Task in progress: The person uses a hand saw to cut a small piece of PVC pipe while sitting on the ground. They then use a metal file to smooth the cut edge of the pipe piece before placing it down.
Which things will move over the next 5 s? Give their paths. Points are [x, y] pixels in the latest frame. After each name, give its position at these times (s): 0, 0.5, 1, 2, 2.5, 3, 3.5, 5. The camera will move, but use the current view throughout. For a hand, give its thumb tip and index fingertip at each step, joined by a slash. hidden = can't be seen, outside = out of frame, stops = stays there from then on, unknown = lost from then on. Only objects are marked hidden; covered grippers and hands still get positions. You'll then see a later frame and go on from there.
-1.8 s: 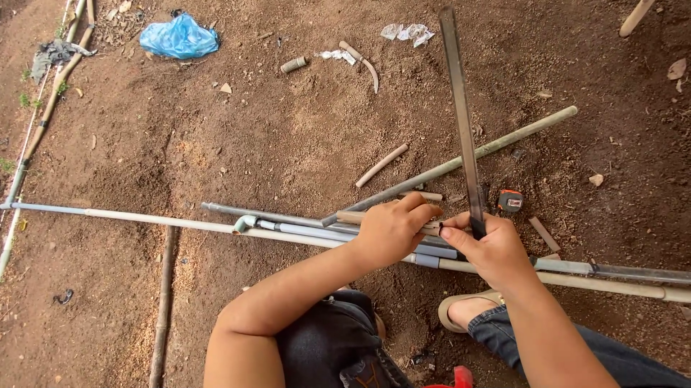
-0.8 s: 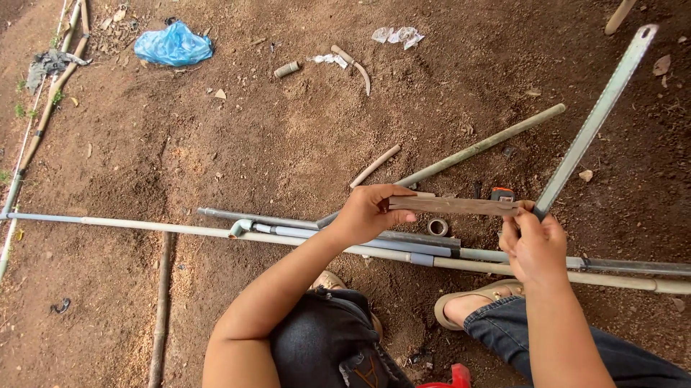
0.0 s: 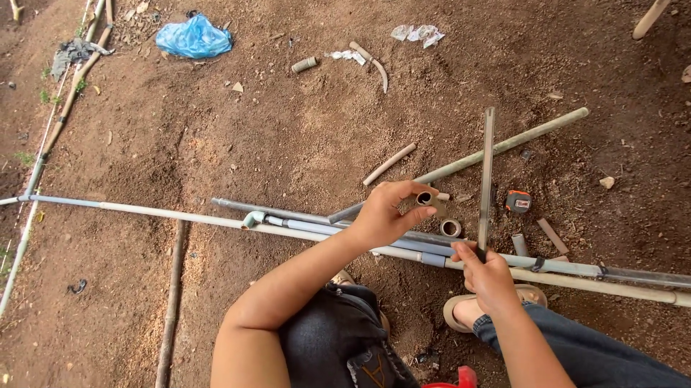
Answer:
hand saw with black handle: [486, 185] [571, 207] [491, 208] [509, 192] [663, 189] [597, 198] [590, 198] [510, 232]
short brown pipe piece: [424, 200] [369, 247] [455, 211] stops
short beige pipe piece: [441, 196] [441, 196] [441, 196] [441, 196] [441, 196] [436, 184] [432, 173] [322, 252]
left hand: [440, 211]/[437, 197] [392, 220]/[389, 218] [397, 225]/[394, 217] [410, 238]/[407, 224] [423, 204]/[429, 194] [426, 202]/[423, 199] [432, 171]/[433, 171] [326, 259]/[320, 249]
right hand: [461, 242]/[456, 247] [536, 251]/[512, 252] [481, 262]/[469, 266] [493, 265]/[481, 264] [637, 256]/[619, 267] [598, 261]/[582, 274] [594, 265]/[580, 279] [542, 268]/[543, 277]

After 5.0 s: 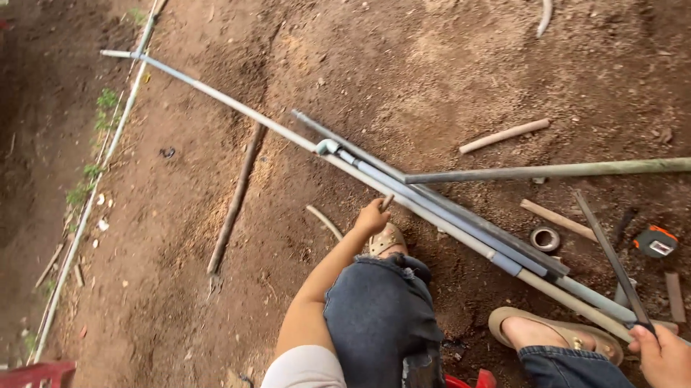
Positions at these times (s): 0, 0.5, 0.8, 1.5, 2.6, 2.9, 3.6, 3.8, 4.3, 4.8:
hand saw with black handle: [615, 264] [594, 252] [594, 247] [564, 242] stops
short beige pipe piece: [385, 204] [362, 211] stops
long white PVC pipe with blue coupling: [505, 264] [505, 264] [506, 264] [501, 260] [509, 264] [512, 258] [501, 255] [495, 262] stops
blue-gray pipe with elbows and black tape: [552, 276] [552, 276] [552, 276] [552, 276] [552, 276] [552, 276] [552, 276] [552, 276] [545, 268] [548, 245]
left hand: [388, 214]/[385, 201] [403, 215]/[405, 191] [409, 216]/[419, 204] [425, 223]/[420, 203] [415, 196]/[414, 198] [415, 192]/[410, 196] [436, 228]/[444, 217] [435, 236]/[435, 224] [433, 237]/[435, 230] [438, 243]/[439, 226]
right hand: [637, 322]/[630, 331] [624, 291]/[643, 289] [619, 284]/[642, 275] [488, 254]/[514, 245] [516, 256]/[532, 242] [535, 290]/[553, 272] [544, 292]/[548, 285] [527, 299]/[548, 297] [578, 288]/[588, 306] [636, 281]/[642, 300]

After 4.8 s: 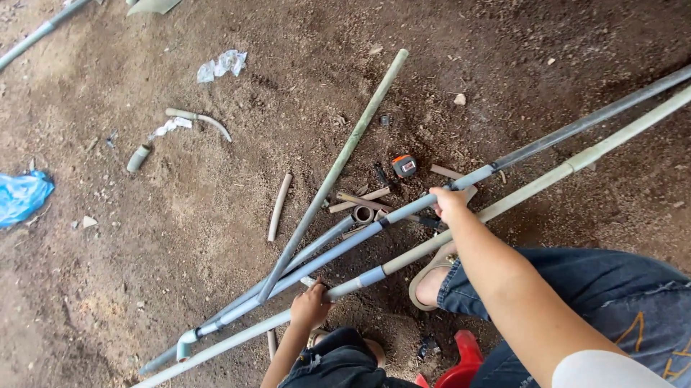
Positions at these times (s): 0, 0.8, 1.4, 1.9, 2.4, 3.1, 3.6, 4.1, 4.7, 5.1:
long white PVC pipe with blue coupling: [371, 277] [370, 263] [370, 263] [370, 267] [366, 242] [364, 244] [367, 251] [359, 254] stops
blue-gray pipe with elbows and black tape: [383, 222] [371, 184] [355, 168] [341, 153] stops
dark gray straight pipe: [253, 292] [253, 292] [253, 292] [253, 238] [301, 252] [301, 252] [301, 252] [301, 252] [301, 252] [257, 301]
left hand: [336, 303]/[325, 292] [306, 276]/[294, 257] [296, 238]/[291, 234] [305, 210]/[285, 184] [380, 243]/[372, 237] [382, 245]/[369, 242] [377, 247]/[372, 251] [358, 264]/[349, 261] [309, 238]/[295, 228] [296, 265]/[287, 259]
right hand: [430, 190]/[447, 192] [414, 134]/[432, 136] [419, 148]/[428, 141] [523, 170]/[539, 184] [504, 153]/[518, 154] [497, 149]/[500, 153] [502, 164]/[504, 166] [512, 185]/[521, 158] [419, 199]/[419, 190] [393, 220]/[397, 212]

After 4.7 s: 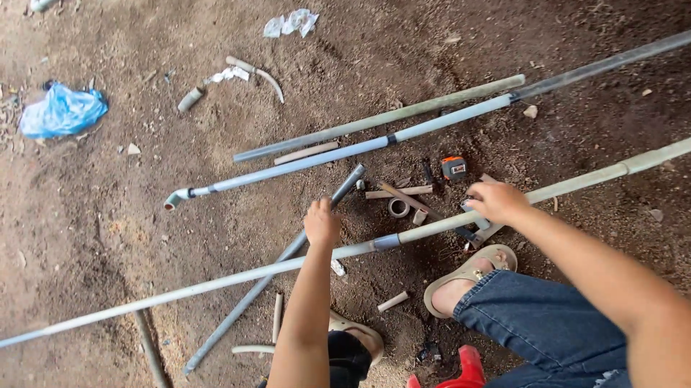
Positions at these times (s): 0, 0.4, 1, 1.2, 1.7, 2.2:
dark gray straight pipe: [276, 266] [281, 266] [361, 178] [378, 173] [354, 196] [354, 196]
orange and black tape measure: [453, 167] [453, 167] [472, 181] [478, 187] [489, 222] [464, 230]
left hand: [339, 215]/[328, 202] [318, 238]/[312, 230] [394, 174]/[396, 162] [416, 174]/[420, 153] [468, 214]/[466, 208] [456, 220]/[447, 228]
right hand: [467, 205]/[468, 196] [430, 220]/[435, 212] [462, 179]/[453, 167] [473, 197]/[470, 179] [479, 196]/[470, 203] [452, 238]/[450, 218]

